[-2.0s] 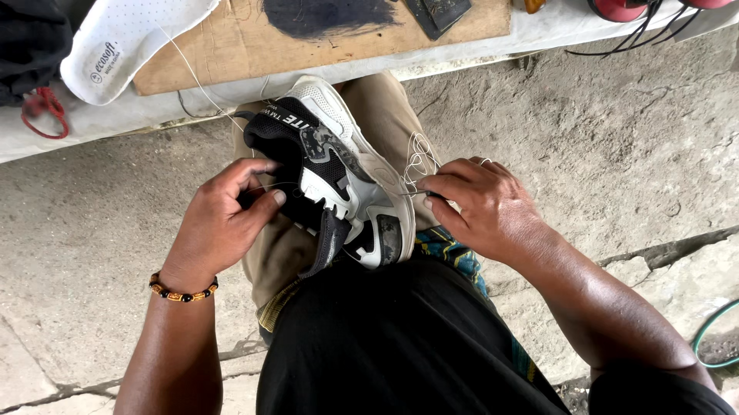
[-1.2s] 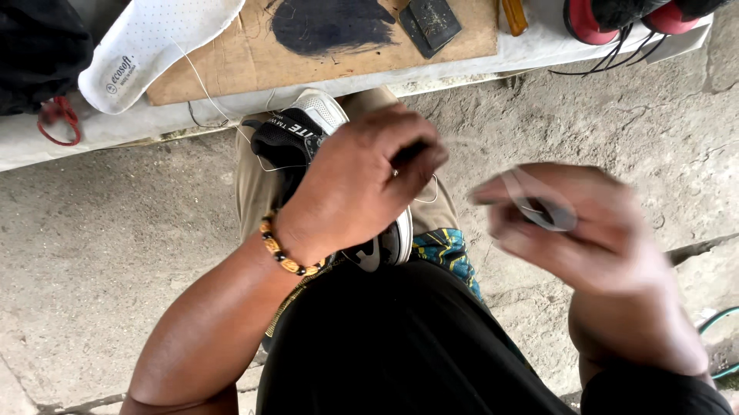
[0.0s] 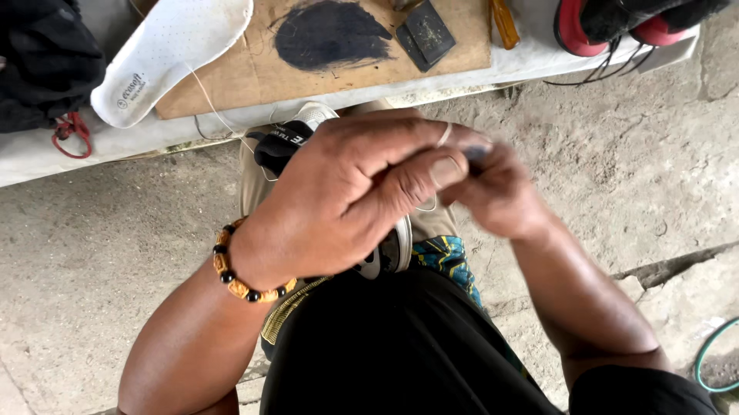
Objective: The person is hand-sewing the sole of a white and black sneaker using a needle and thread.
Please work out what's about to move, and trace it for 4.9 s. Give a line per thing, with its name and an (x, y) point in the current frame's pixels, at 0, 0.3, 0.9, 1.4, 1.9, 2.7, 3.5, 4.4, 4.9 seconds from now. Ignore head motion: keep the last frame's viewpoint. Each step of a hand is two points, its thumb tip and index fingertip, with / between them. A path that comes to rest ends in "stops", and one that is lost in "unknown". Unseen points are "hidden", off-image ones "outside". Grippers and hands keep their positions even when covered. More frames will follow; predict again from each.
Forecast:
red and black handled sewing awl: (459, 200) (445, 196) (622, 162) (487, 150) (438, 173) (432, 190) (494, 149) (432, 207) (419, 210)
white thread: (445, 136) (396, 157) (489, 171) (415, 172) (381, 153) (433, 165) (448, 166) (416, 184) (405, 194)
left hand: (457, 168)/(485, 138) (399, 113)/(427, 82) (452, 184)/(420, 200) (445, 123)/(440, 131) (394, 86)/(404, 90) (310, 212)/(312, 194) (311, 228)/(308, 227) (301, 217)/(307, 203) (269, 176)/(253, 170)
right hand: (433, 175)/(435, 182) (426, 214)/(419, 218) (603, 165)/(590, 142) (500, 159)/(471, 136) (407, 182)/(401, 187) (410, 190)/(395, 172) (471, 140)/(475, 139) (406, 213)/(409, 195) (393, 214)/(415, 203)

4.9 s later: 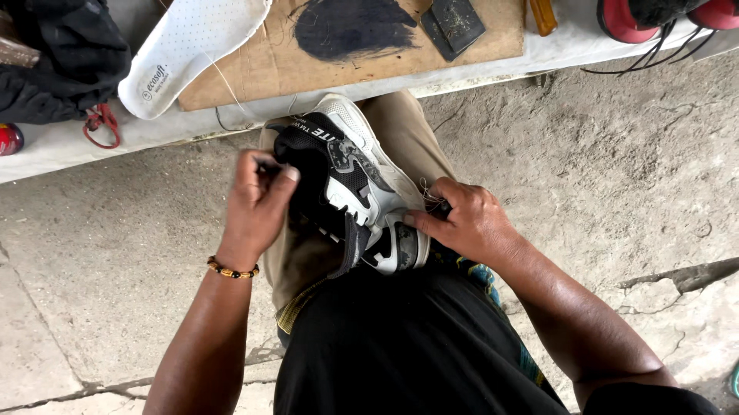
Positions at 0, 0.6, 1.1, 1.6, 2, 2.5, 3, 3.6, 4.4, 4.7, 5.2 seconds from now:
white and black sneaker: (356, 184) (359, 184) (357, 185) (359, 185) (361, 185) (354, 190) (335, 199) (313, 206) (308, 200) stops
red and black handled sewing awl: (438, 206) (439, 208) (438, 212) (438, 209) (445, 202) (442, 216) (431, 223) (469, 240) (394, 202) (388, 201) (383, 209)
white thread: (424, 190) (297, 200) (422, 196) (298, 185) (431, 193) (425, 195) (414, 200) (435, 202) (378, 182) (425, 169) (418, 172)
left hand: (286, 170)/(270, 163) (207, 209)/(208, 230) (314, 193)/(286, 186) (267, 175)/(252, 190) (307, 153)/(311, 153) (371, 214)/(368, 192) (378, 242)/(377, 218) (352, 241)/(350, 209) (277, 219)/(288, 208) (273, 204)/(231, 168) (303, 220)/(280, 185)
right hand: (411, 211)/(434, 200) (409, 213)/(435, 201) (407, 217)/(435, 205) (408, 218)/(431, 212) (420, 212)/(424, 192) (417, 213)/(420, 184) (410, 227)/(407, 197) (439, 246)/(445, 208) (366, 211)/(361, 178) (357, 210)/(355, 177) (356, 224)/(347, 190)

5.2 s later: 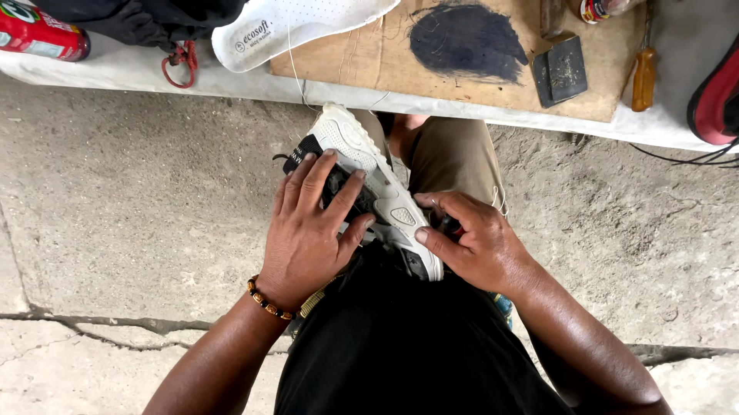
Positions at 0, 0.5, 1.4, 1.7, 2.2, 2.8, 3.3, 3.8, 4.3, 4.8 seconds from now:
white and black sneaker: (369, 194) (375, 187) (406, 179) (404, 178) (403, 176) (403, 178) (401, 177) (412, 189) (408, 189) (420, 190)
red and black handled sewing awl: (450, 226) (462, 215) (490, 241) (490, 245) (490, 245) hidden hidden (482, 225) (493, 228) (483, 224)
white thread: (498, 201) (318, 178) (499, 207) (499, 207) (499, 207) (499, 207) (499, 207) (499, 207) (328, 167) (341, 137)
left hand: (371, 214)/(361, 175) (297, 182)/(276, 173) (432, 233)/(447, 212) (435, 229)/(444, 208) (431, 225)/(437, 207) (430, 228)/(439, 213) (422, 234)/(430, 214) (408, 232)/(417, 225) (376, 206)/(380, 210) (357, 170)/(364, 178)
right hand: (419, 233)/(418, 197) (440, 210)/(434, 179) (490, 243)/(472, 215) (481, 242)/(471, 219) (485, 241)/(471, 220) (484, 241)/(472, 230) (468, 235)/(472, 232) (481, 229)/(470, 226) (483, 231)/(478, 221) (481, 232)/(490, 226)

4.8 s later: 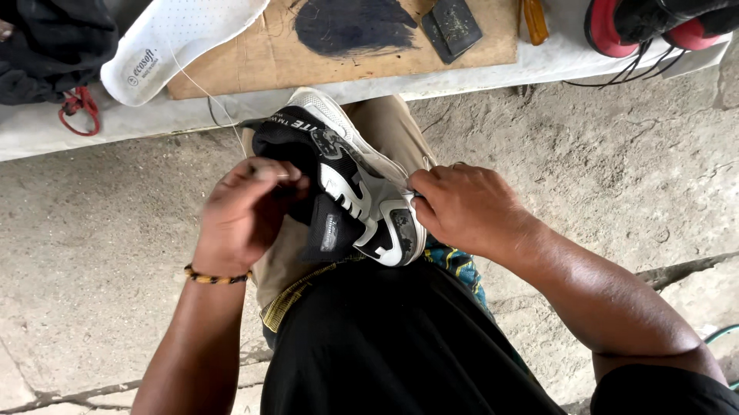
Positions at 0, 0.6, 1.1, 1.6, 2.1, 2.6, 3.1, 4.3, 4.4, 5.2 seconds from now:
red and black handled sewing awl: (416, 194) (414, 197) (440, 182) (428, 196) (427, 196) (434, 198) (436, 196) (432, 189) (434, 187) (423, 186)
white thread: (240, 144) (250, 177) (268, 181) (287, 184) (403, 188) (410, 188) (413, 187) stops
left hand: (269, 172)/(279, 178) (355, 190)/(353, 182) (356, 203)/(351, 188) (275, 187)/(254, 203) (308, 206)/(309, 198) (325, 209)/(327, 207) (342, 198)/(331, 185) (323, 199)/(326, 208) (320, 199)/(325, 206) (326, 202)/(326, 206)
right hand: (415, 201)/(424, 194) (407, 202)/(420, 195) (408, 210)/(432, 181) (432, 203)/(419, 193) (423, 201)/(412, 191) (430, 205)/(424, 187) (429, 205)/(426, 185) (427, 195)/(423, 179) (430, 194)/(426, 178) (427, 191)/(418, 180)

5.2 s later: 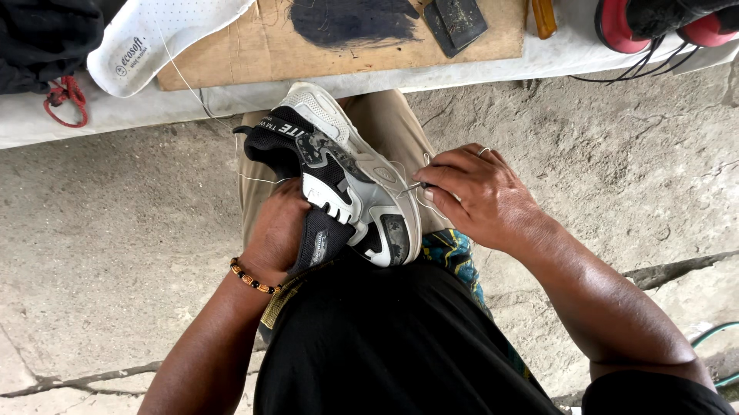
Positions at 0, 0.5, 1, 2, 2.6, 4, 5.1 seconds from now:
red and black handled sewing awl: (424, 184) (435, 190) (432, 195) (493, 198) (543, 224) (695, 115) (503, 160)
white thread: (416, 190) (417, 191) (416, 193) (439, 189) (481, 174) (510, 151) (444, 170)
left hand: (324, 198)/(324, 203) (322, 194)/(327, 204) (323, 192)/(327, 200) (334, 214)/(317, 198) (446, 177)/(439, 174) (307, 136)/(308, 112) (302, 190)/(313, 184)
right hand: (428, 189)/(418, 178) (436, 194)/(430, 182) (431, 199)/(425, 187) (496, 197)/(461, 189) (509, 253)/(486, 220) (681, 94)/(687, 63) (487, 157)/(480, 160)

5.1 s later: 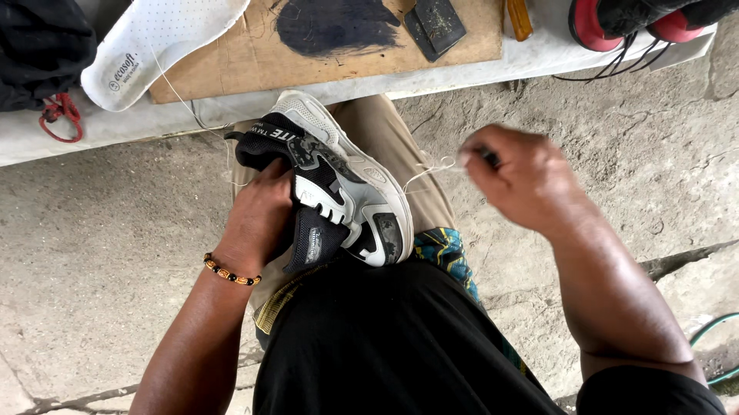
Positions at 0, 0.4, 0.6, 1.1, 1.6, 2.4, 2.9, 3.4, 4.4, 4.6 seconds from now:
red and black handled sewing awl: (486, 157) (472, 148) (440, 182) (474, 156) (454, 177) (520, 131) (424, 185) (459, 211) (423, 191) (442, 184)
white thread: (431, 169) (423, 162) (413, 178) (423, 169) (417, 170) (448, 156) (402, 138) (423, 188) (405, 181) (412, 184)
left hand: (294, 196)/(304, 189) (296, 192)/(309, 193) (294, 191)/(306, 196) (299, 191)/(307, 193) (301, 191)/(308, 191) (297, 194)/(301, 181) (295, 189)/(304, 188) (285, 206)/(302, 202) (288, 201)/(288, 205) (284, 187)/(277, 196)
right hand: (470, 155)/(464, 159) (460, 150)/(457, 134) (423, 181)/(417, 166) (456, 154)/(450, 152) (439, 175)/(419, 154) (504, 119)/(500, 119) (409, 183)/(408, 174) (451, 198)/(451, 219) (400, 194)/(404, 187) (419, 192)/(421, 186)

